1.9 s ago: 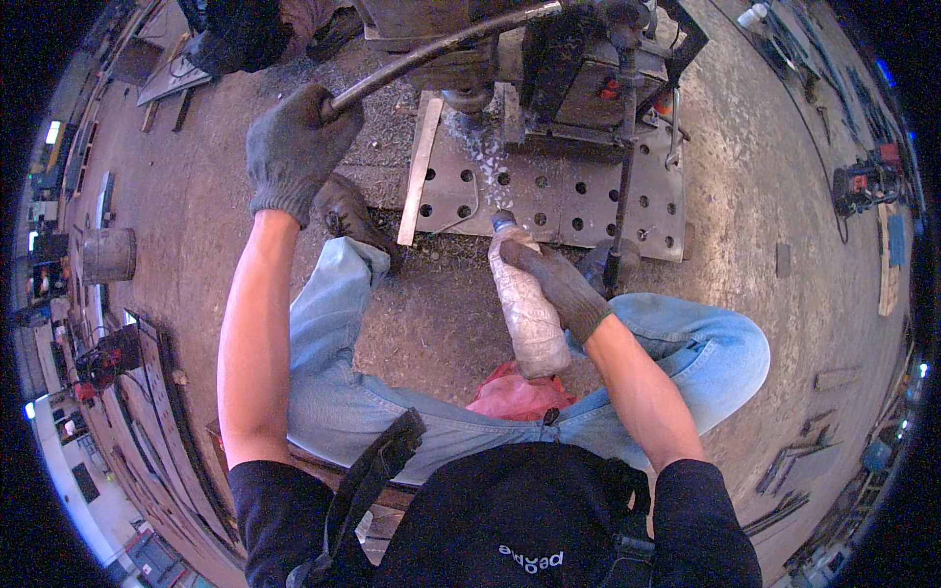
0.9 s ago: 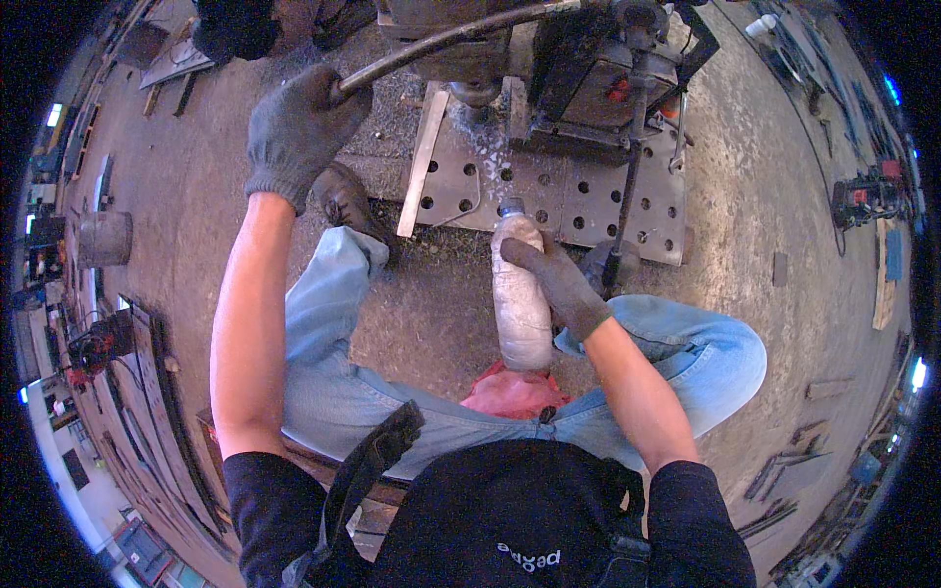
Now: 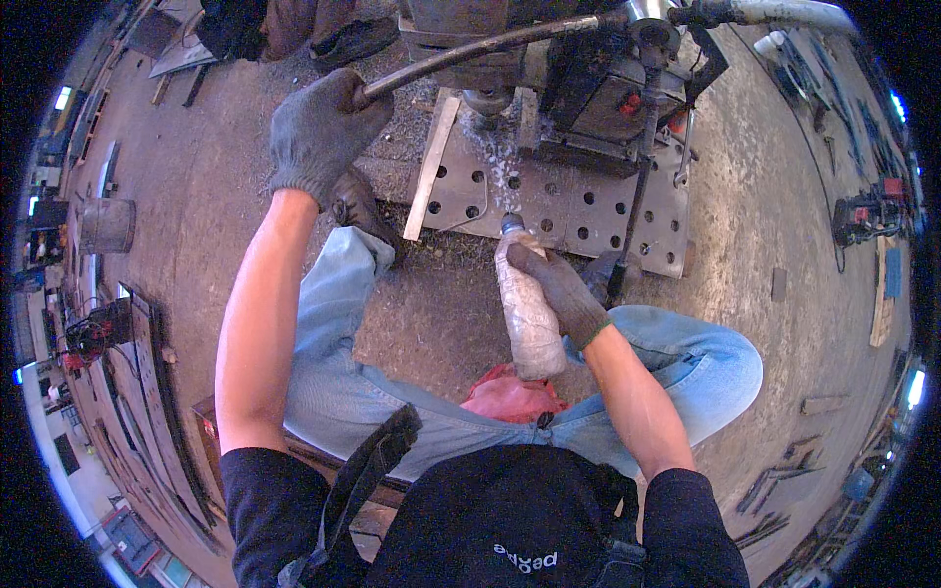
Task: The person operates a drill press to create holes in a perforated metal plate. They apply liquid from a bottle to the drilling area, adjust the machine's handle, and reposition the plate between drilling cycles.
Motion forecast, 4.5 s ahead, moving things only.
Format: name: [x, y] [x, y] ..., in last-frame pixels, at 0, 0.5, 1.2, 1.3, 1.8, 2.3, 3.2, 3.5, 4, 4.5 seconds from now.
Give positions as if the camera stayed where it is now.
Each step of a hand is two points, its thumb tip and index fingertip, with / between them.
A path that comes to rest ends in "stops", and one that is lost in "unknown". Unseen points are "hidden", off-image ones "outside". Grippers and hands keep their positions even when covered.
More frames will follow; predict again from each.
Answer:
plastic squirt bottle with blue cap: [528, 301] [528, 299] [528, 300] [529, 302] [513, 282] [815, 322] hidden hidden hidden hidden
three-spoke drill feed handle: [651, 25] [652, 22] [651, 22] [653, 23] [649, 25] [720, 22] [621, 15] [566, 15] [528, 11] [595, 53]
left hand: [386, 101]/[351, 104] [381, 102]/[355, 102] [391, 102]/[355, 107] [398, 106]/[368, 108] [356, 92]/[375, 106] unknown
right hand: [515, 251]/[507, 258] [514, 251]/[512, 255] [514, 251]/[508, 256] [514, 254]/[511, 255] [500, 282]/[531, 242] [830, 329]/[841, 326] [670, 366]/[684, 360] [661, 381]/[672, 378] [776, 381]/[788, 383] unknown

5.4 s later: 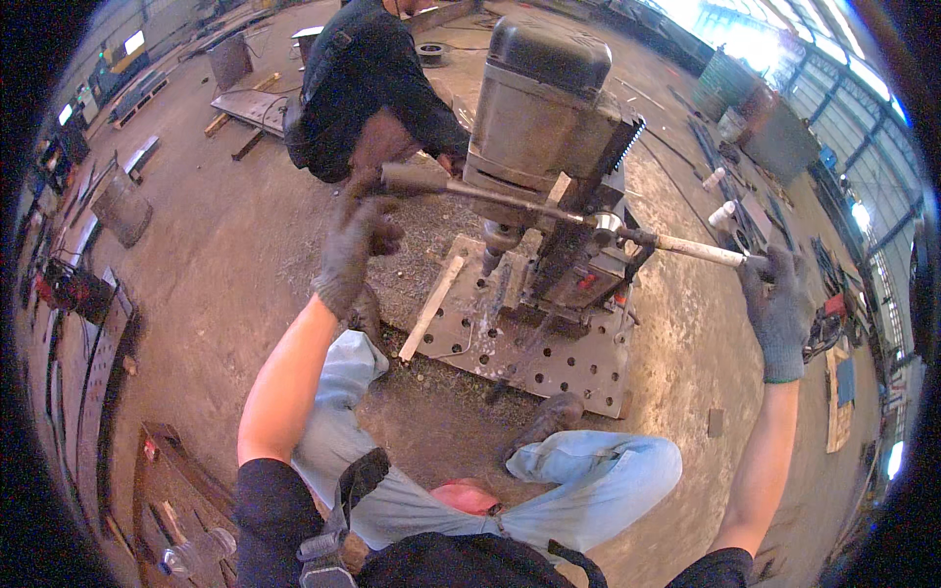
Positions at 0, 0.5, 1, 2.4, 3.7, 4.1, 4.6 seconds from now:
flat pale strip: [431, 307] [431, 307] [431, 307] [431, 307] [432, 286] [432, 274] [486, 295]
left hand: [376, 204]/[378, 186] [422, 289]/[432, 291] [545, 385]/[544, 376] [587, 280]/[572, 284] [451, 317]/[456, 321] [453, 307]/[460, 318] [485, 328]/[480, 326]
right hand: [746, 263]/[764, 245] [683, 327]/[694, 319] [684, 326]/[699, 317] [692, 328]/[702, 318] [692, 323]/[705, 311] stops

